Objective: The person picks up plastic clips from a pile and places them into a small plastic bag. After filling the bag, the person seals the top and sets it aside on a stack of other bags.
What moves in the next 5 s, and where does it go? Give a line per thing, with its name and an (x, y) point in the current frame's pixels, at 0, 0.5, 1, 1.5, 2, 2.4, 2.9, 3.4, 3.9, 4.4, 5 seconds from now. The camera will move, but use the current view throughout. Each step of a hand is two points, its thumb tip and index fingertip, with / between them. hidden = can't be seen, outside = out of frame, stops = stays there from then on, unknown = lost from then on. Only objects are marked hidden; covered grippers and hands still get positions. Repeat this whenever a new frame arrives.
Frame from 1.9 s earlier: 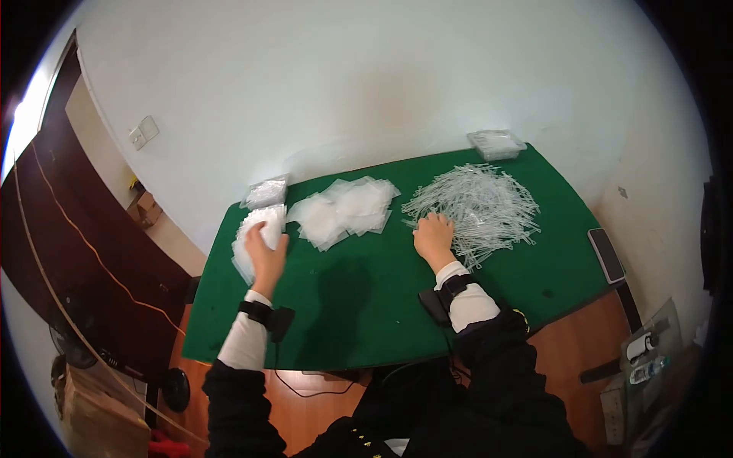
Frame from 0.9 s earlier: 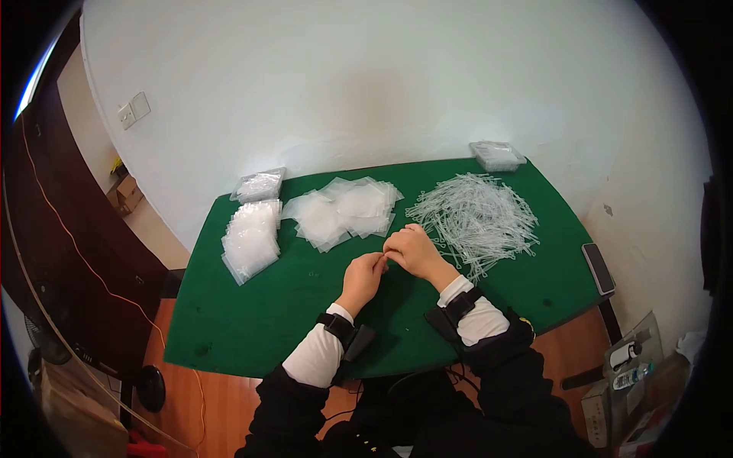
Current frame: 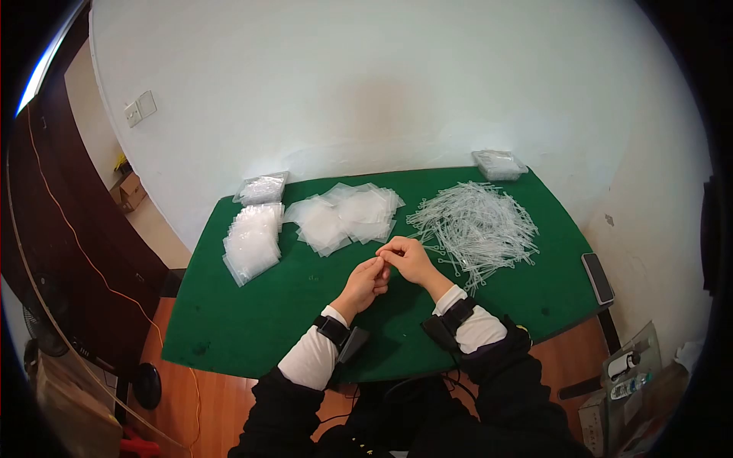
clear plastic clips: (379, 259) (357, 244) (346, 246) (347, 247) (352, 247) (357, 248) (363, 250) (364, 254) (351, 247) (334, 248) (328, 249)
clear plastic clip: hidden hidden (409, 240) (403, 236) (399, 236) (368, 260) (369, 257) (368, 260) hidden hidden hidden
left hand: (379, 256)/(388, 264) (348, 243)/(363, 244) (340, 245)/(348, 248) (341, 246)/(350, 246) (344, 243)/(355, 241) (349, 245)/(360, 243) (356, 247)/(368, 244) (357, 248)/(367, 249) (344, 245)/(352, 243) (332, 246)/(342, 243) (326, 245)/(338, 245)
right hand: (383, 254)/(381, 255) (422, 226)/(419, 227) (413, 250)/(412, 249) (404, 240)/(404, 239) (404, 245)/(403, 243) (374, 260)/(375, 269) (373, 263)/(375, 272) (372, 268)/(372, 276) (376, 272)/(376, 277) (430, 244)/(431, 242) (428, 246)/(428, 245)

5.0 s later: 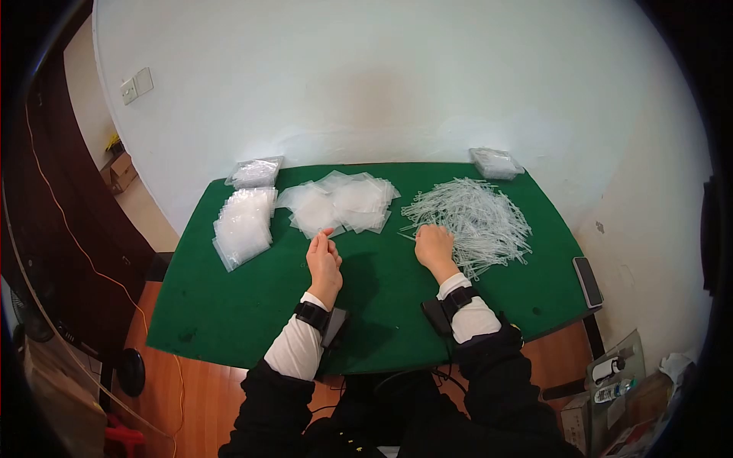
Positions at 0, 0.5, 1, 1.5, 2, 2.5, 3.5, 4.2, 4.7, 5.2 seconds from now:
clear plastic clips: (322, 235) (340, 236) (342, 235) (345, 236) (354, 241) (358, 245) (358, 246) (337, 236) (345, 239) (351, 241)
clear plastic clip: (410, 232) (391, 240) (372, 285) (355, 284) (360, 249) (361, 252) hidden hidden hidden hidden
left hand: (320, 231)/(332, 232) (338, 236)/(348, 236) (340, 236)/(351, 233) (343, 233)/(356, 232) (349, 235)/(361, 235) (351, 235)/(364, 233) (351, 236)/(360, 236) (332, 234)/(341, 235) (344, 238)/(352, 243) (351, 243)/(358, 247)
right hand: (422, 238)/(422, 238) (402, 236)/(403, 236) (377, 281)/(376, 278) (358, 293)/(361, 294) (363, 259)/(365, 269) (365, 256)/(369, 266) (366, 259)/(367, 266) (386, 247)/(388, 252) (412, 244)/(417, 244) (407, 241)/(407, 241)

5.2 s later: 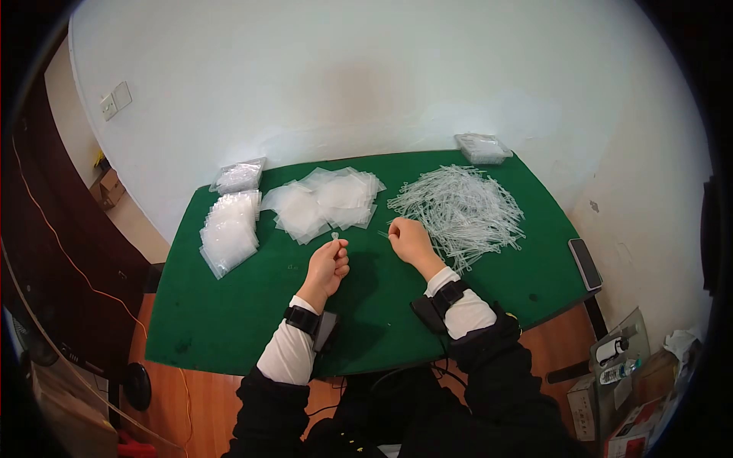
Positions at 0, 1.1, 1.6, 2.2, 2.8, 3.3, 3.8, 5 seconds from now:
clear plastic clip: (386, 235) (345, 257) (347, 246) (349, 249) hidden hidden hidden hidden
left hand: (336, 240)/(343, 244) (331, 233)/(342, 236) (332, 233)/(345, 234) (337, 234)/(350, 231) (338, 235)/(350, 240) (314, 232)/(326, 236) (319, 234)/(330, 238) (334, 237)/(345, 236)
right hand: (393, 234)/(394, 234) (351, 256)/(352, 258) (353, 251)/(353, 260) (353, 253)/(355, 261) (354, 255)/(354, 263) (360, 256)/(363, 261) (425, 226)/(434, 223) (408, 228)/(409, 229)

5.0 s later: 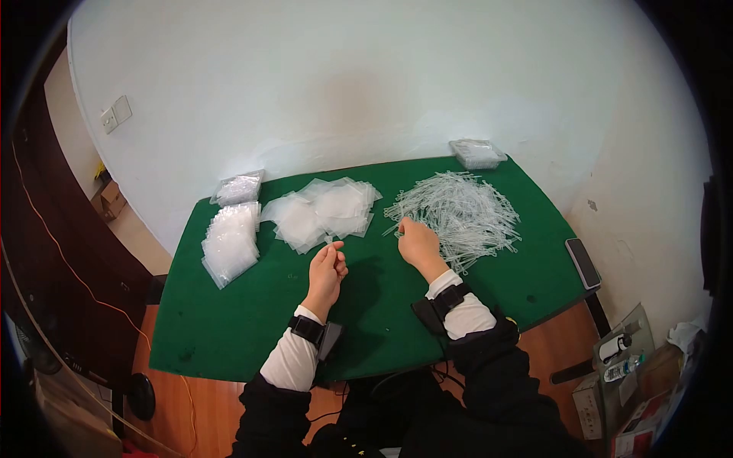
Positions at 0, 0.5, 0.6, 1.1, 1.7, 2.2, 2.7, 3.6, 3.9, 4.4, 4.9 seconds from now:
clear plastic clips: (330, 243) (328, 243) (327, 243) (359, 270) (360, 269) (360, 268) (361, 268) (313, 251) (312, 251) (323, 247) (332, 248)
clear plastic clip: (394, 230) (369, 257) (363, 267) (366, 263) hidden hidden hidden hidden hidden hidden hidden
clear plastic clip: hidden hidden hidden hidden hidden hidden hidden hidden (398, 240) (396, 243) (379, 254)
left hand: (332, 245)/(342, 244) (331, 245)/(340, 243) (330, 245)/(339, 243) (362, 260)/(372, 265) (362, 260)/(373, 264) (361, 259)/(371, 262) (363, 261)/(371, 265) (313, 247)/(321, 249) (313, 247)/(321, 249) (327, 248)/(337, 247) (333, 249)/(343, 250)
right hand: (404, 234)/(405, 235) (377, 255)/(373, 249) (372, 261)/(369, 255) (369, 264)/(371, 253) (369, 253)/(364, 239) (369, 251)/(361, 238) (370, 251)/(361, 238) (411, 233)/(412, 234) (406, 243)/(408, 243) (403, 248)/(409, 243) (378, 248)/(375, 236)

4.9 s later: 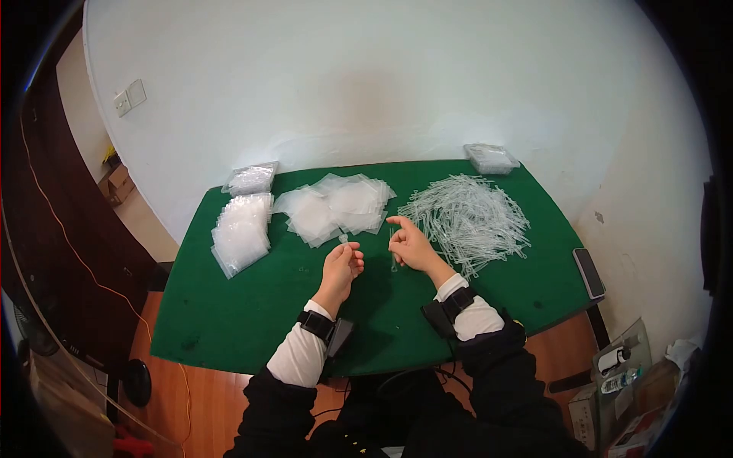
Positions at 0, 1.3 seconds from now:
clear plastic clip: (393, 252) (360, 252)
right hand: (392, 245)/(390, 234) (362, 259)/(365, 270)

